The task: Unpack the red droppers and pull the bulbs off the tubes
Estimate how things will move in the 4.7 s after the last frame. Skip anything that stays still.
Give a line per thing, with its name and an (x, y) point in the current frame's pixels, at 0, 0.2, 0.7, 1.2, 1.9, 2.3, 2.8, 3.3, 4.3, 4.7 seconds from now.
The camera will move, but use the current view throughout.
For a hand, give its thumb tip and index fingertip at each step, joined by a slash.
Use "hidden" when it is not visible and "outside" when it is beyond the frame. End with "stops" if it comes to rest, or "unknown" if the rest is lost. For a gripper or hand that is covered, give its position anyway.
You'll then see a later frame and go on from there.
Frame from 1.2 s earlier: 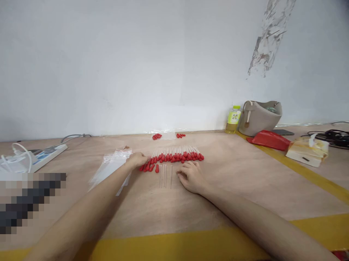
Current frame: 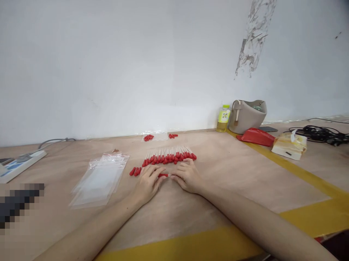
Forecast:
red rubber dropper bulb: (162, 175) (164, 176) (161, 179) (127, 156) (129, 166) (133, 170) (133, 170) (133, 170) (133, 170) hidden
clear glass dropper tube: (173, 175) (172, 176) (171, 179) (173, 168) (160, 179) stops
red rubber dropper bulb: (145, 164) (145, 164) (145, 164) (145, 164) (145, 164) (145, 164) (149, 159) (153, 154) (161, 180) (151, 169)
clear glass dropper tube: (148, 155) (148, 155) (148, 155) (148, 155) (148, 155) (148, 155) (155, 150) (161, 146) (169, 179) (173, 173)
left hand: (164, 176)/(165, 171) (165, 177)/(165, 177) (157, 178)/(157, 181) (127, 159)/(129, 155) (137, 165)/(136, 167) (139, 162)/(139, 163) (161, 161)/(156, 157) (152, 157)/(151, 156) (160, 180)/(160, 182) (147, 170)/(151, 167)
right hand: (171, 176)/(170, 175) (171, 177)/(171, 177) (176, 175)/(174, 177) (177, 169)/(175, 169) (156, 189)/(160, 179) (155, 198)/(158, 177) (155, 193)/(159, 175) (166, 171)/(169, 156) (170, 179)/(169, 181) (178, 171)/(175, 172)

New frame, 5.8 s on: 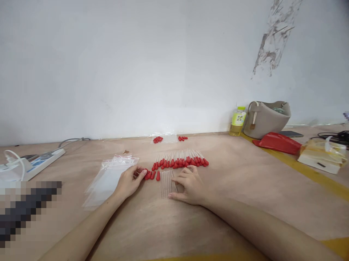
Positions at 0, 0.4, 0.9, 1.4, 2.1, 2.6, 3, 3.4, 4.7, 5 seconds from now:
red rubber dropper bulb: (154, 167) (154, 167) (154, 167) (152, 162) (170, 181) (171, 185) (171, 185) (170, 184) (140, 172) hidden
clear glass dropper tube: (157, 157) (157, 157) (157, 157) (158, 155) (180, 180) (180, 185) (179, 186) (179, 183) (175, 184) (175, 184)
left hand: (146, 170)/(145, 171) (141, 167)/(141, 168) (153, 161)/(148, 167) (154, 159)/(150, 164) (169, 182)/(168, 182) (168, 184)/(169, 185) (164, 184)/(169, 188) (164, 183)/(168, 188) (149, 167)/(148, 168) (162, 167)/(160, 164)
right hand: (169, 198)/(172, 183) (171, 197)/(172, 181) (172, 196)/(172, 181) (172, 192)/(174, 177) (178, 182)/(175, 177) (179, 185)/(179, 187) (179, 185)/(180, 187) (181, 184)/(181, 185) (172, 191)/(174, 183) (172, 195)/(175, 184)

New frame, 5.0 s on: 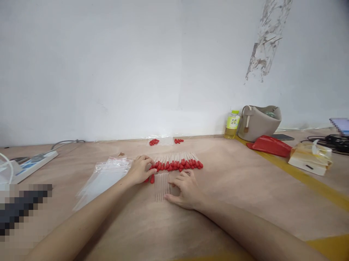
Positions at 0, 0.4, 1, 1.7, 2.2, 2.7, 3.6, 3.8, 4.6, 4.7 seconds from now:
red rubber dropper bulb: (153, 167) (155, 166) (156, 171) (165, 186) (164, 188) (139, 166) (129, 178) (132, 178) hidden hidden
clear glass dropper tube: (157, 160) (161, 161) (167, 163) (174, 187) (173, 188) (178, 175) (171, 187) stops
left hand: (156, 170)/(154, 167) (162, 170)/(159, 164) (151, 176)/(153, 177) (165, 186)/(164, 188) (161, 188)/(163, 192) (136, 170)/(139, 166) (132, 170)/(131, 171) (133, 172)/(132, 171) (169, 168)/(171, 164) (169, 167)/(171, 165)
right hand: (166, 198)/(169, 186) (166, 198)/(170, 187) (175, 181)/(180, 160) (175, 187)/(175, 189) (176, 188)/(176, 191) (181, 176)/(179, 177) (168, 199)/(170, 185) (168, 204)/(169, 181) (170, 207)/(169, 183) (170, 207)/(169, 183)

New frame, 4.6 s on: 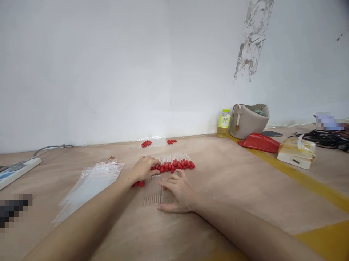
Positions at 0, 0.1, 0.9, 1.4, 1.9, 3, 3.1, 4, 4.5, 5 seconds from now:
red rubber dropper bulb: (154, 167) (154, 167) (151, 187) (151, 191) (151, 196) (118, 176) (115, 180) hidden hidden (118, 183)
clear glass dropper tube: hidden hidden (163, 184) (162, 191) (162, 194) (165, 183) (163, 189) stops
red rubber dropper bulb: hidden hidden (142, 171) (142, 171) (142, 171) (142, 171) (142, 171) (142, 171) (146, 168) (144, 180)
clear glass dropper tube: hidden hidden hidden hidden hidden (147, 161) (147, 161) (147, 161) (150, 159) (159, 173)
left hand: (160, 170)/(162, 166) (160, 169)/(162, 166) (144, 191)/(149, 187) (153, 194)/(154, 193) (150, 195)/(149, 200) (119, 176)/(116, 175) (121, 177)/(119, 177) (136, 171)/(135, 170) (151, 163)/(146, 168) (141, 185)/(142, 185)
right hand: (159, 211)/(158, 185) (159, 211)/(158, 186) (162, 190)/(161, 180) (162, 192)/(163, 192) (163, 195)/(167, 197) (167, 188)/(167, 187) (163, 194)/(165, 189) (159, 207)/(161, 188) (159, 207)/(160, 188) (166, 183)/(167, 166)

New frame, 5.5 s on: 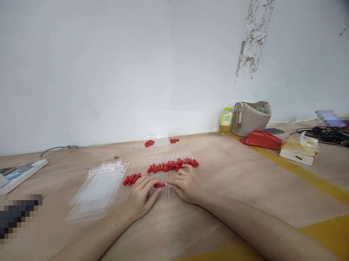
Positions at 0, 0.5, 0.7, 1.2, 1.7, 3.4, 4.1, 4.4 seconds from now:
red rubber dropper bulb: (159, 186) (160, 192) (158, 193) (127, 168) hidden (123, 182) stops
clear glass dropper tube: (171, 184) (169, 192) (168, 190) (174, 177) (173, 177) (172, 186) hidden hidden
red rubber dropper bulb: (149, 170) (149, 170) (149, 170) (149, 170) (149, 170) hidden (157, 187) (159, 186)
clear glass dropper tube: (154, 160) (154, 160) (154, 160) (154, 160) (154, 160) hidden (169, 184) (172, 184)
left hand: (158, 189)/(161, 184) (159, 193)/(159, 195) (156, 192)/(160, 194) (126, 172)/(130, 168) unknown
right hand: (169, 186)/(166, 183) (169, 191)/(170, 192) (170, 191)/(170, 192) (176, 178)/(174, 179) (178, 178)/(177, 181) (173, 181)/(169, 176) (171, 185)/(168, 178) (175, 186)/(171, 183)

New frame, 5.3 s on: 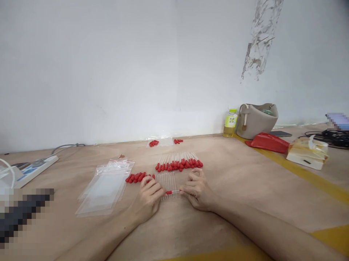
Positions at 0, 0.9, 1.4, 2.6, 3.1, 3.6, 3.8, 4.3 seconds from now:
red rubber dropper bulb: (168, 193) (133, 165) (127, 175) hidden hidden (128, 180) stops
clear glass dropper tube: (178, 191) (184, 175) (178, 185) (179, 186) (179, 186) hidden hidden hidden
glass dropper with red bulb: (159, 163) (159, 163) (159, 163) (159, 164) (165, 167) (168, 184) (173, 189) (173, 193)
left hand: (162, 192)/(166, 195) (133, 170)/(135, 164) (131, 173)/(129, 174) (160, 159)/(156, 160) (152, 172)/(154, 170) (163, 186)/(164, 184) (166, 190)/(167, 188) (160, 193)/(167, 195)
right hand: (181, 191)/(182, 194) (187, 177)/(183, 176) (177, 190)/(178, 184) (185, 182)/(176, 172) (185, 182)/(177, 169) (180, 188)/(176, 177) (179, 190)/(177, 189) (181, 194)/(181, 196)

